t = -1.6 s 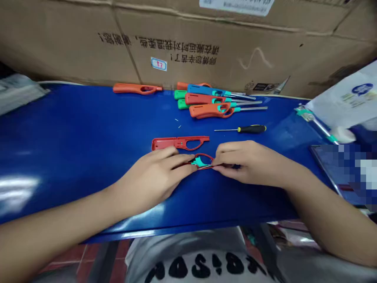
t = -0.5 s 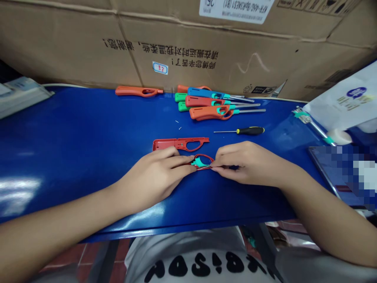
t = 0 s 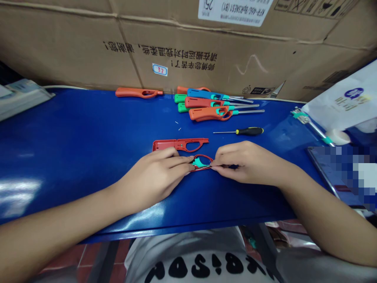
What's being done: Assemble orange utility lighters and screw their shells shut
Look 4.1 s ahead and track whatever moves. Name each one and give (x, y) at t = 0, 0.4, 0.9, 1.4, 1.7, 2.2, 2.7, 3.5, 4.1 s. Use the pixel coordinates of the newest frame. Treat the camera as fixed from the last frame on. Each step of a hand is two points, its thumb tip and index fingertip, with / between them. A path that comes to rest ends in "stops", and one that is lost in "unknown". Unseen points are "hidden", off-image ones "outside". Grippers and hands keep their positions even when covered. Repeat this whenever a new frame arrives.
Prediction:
clear lighter gas tank: hidden hidden hidden hidden hidden hidden hidden (284, 116) (223, 134)
left hand: (188, 173)/(197, 168) (188, 173)/(198, 168) (187, 173)/(199, 168) (187, 175)/(197, 168) (185, 172)/(191, 168) (184, 173)/(188, 170) (184, 172)/(188, 169) (183, 171)/(189, 167) (191, 170)/(196, 150)
right hand: (218, 168)/(215, 174) (218, 168)/(215, 174) (217, 170)/(212, 173) (216, 174)/(201, 163) (212, 179)/(196, 165) (223, 149)/(212, 139) (272, 117)/(293, 111) (277, 117)/(283, 115) (219, 137)/(220, 134)

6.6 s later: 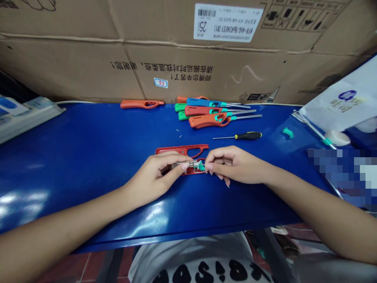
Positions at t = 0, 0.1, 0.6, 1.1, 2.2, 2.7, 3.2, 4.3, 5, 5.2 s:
right hand: (201, 173)/(207, 172) (202, 172)/(207, 172) (204, 172)/(207, 173) (204, 172)/(207, 174) (203, 173)/(207, 174) (202, 171)/(205, 171) (202, 171)/(203, 171) (201, 163)/(203, 165) (202, 166)/(202, 166) (203, 162)/(203, 163)

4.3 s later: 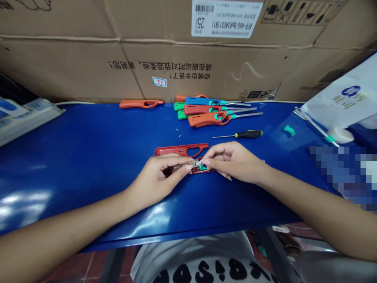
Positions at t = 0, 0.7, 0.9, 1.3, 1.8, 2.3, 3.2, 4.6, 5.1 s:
left hand: (193, 169)/(197, 164) (189, 167)/(192, 160) (188, 170)/(192, 167) (185, 173)/(189, 171) (185, 174)/(191, 172) (188, 176)/(196, 172) (184, 175)/(200, 168) (177, 175)/(202, 166) (180, 173)/(198, 167)
right hand: (200, 163)/(203, 165) (201, 166)/(202, 165) (202, 162)/(202, 162) (203, 161)/(204, 161) (204, 166)/(198, 165) (204, 166)/(200, 166) (219, 168)/(220, 165) (212, 166)/(210, 168) (214, 161)/(209, 162)

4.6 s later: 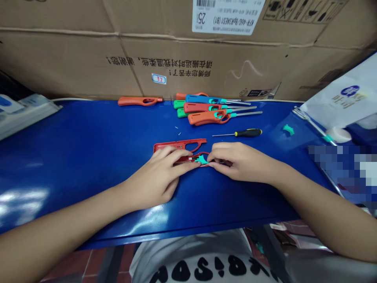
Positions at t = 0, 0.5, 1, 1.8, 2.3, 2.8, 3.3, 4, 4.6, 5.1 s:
red lighter shell half: (179, 145) (179, 145) (179, 145) (179, 145) (178, 146) (182, 147) (189, 162) stops
left hand: (177, 173)/(201, 165) (180, 171)/(198, 166) (185, 175)/(201, 166) (185, 174)/(200, 165) (168, 151)/(172, 149) (176, 154)/(177, 148) (182, 156)/(187, 156) (181, 169)/(184, 162) stops
right hand: (212, 164)/(210, 167) (214, 159)/(209, 160) (212, 164)/(209, 163) (210, 157)/(203, 156) (217, 147)/(200, 143) (211, 151)/(201, 132) (209, 160)/(200, 147) (203, 168)/(197, 155) stops

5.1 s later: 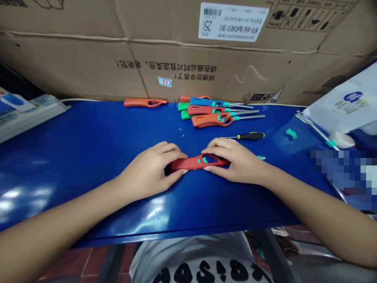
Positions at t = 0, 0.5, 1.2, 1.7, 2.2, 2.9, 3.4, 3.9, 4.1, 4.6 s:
red lighter body with teal trigger and metal nozzle: (199, 167) (199, 168) (198, 166) (199, 165) (200, 155) (200, 174) (199, 164) (198, 161) (192, 152) (196, 155)
red lighter shell half: (193, 163) (193, 163) (193, 162) (194, 162) (193, 154) (195, 173) (194, 163) (192, 159) (186, 151) (191, 155)
left hand: (185, 169)/(189, 160) (184, 171)/(187, 162) (185, 169)/(189, 160) (190, 171)/(192, 166) (191, 159)/(184, 168) (198, 184)/(206, 175) (192, 173)/(197, 165) (187, 166)/(192, 159) (180, 157)/(186, 150) (182, 162)/(189, 152)
right hand: (207, 168)/(202, 157) (206, 170)/(201, 158) (208, 168)/(200, 160) (210, 170)/(204, 166) (215, 157)/(211, 153) (209, 176)/(205, 177) (218, 166)/(219, 169) (221, 166)/(217, 158) (238, 149)/(231, 144) (219, 156)/(213, 148)

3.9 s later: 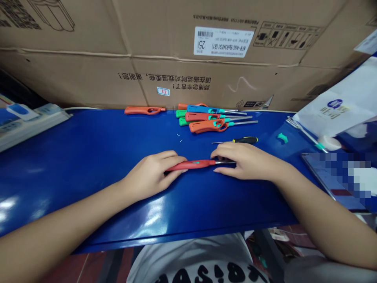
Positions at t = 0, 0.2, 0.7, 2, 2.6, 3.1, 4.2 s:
red lighter body with teal trigger and metal nozzle: (196, 165) (190, 157) (194, 159) (195, 167) (195, 167) (196, 164) (199, 159)
red lighter shell half: (190, 164) (184, 155) (188, 159) (190, 166) (190, 166) (191, 163) (193, 160)
left hand: (185, 170)/(190, 164) (179, 161)/(184, 155) (180, 166)/(187, 157) (182, 174)/(188, 164) (182, 174)/(188, 164) (187, 170)/(191, 154) (184, 151)/(181, 172)
right hand: (217, 170)/(213, 162) (233, 153)/(227, 148) (215, 159)/(210, 153) (213, 165)/(215, 165) (215, 164)/(215, 164) (211, 164)/(206, 161) (212, 163)/(213, 160)

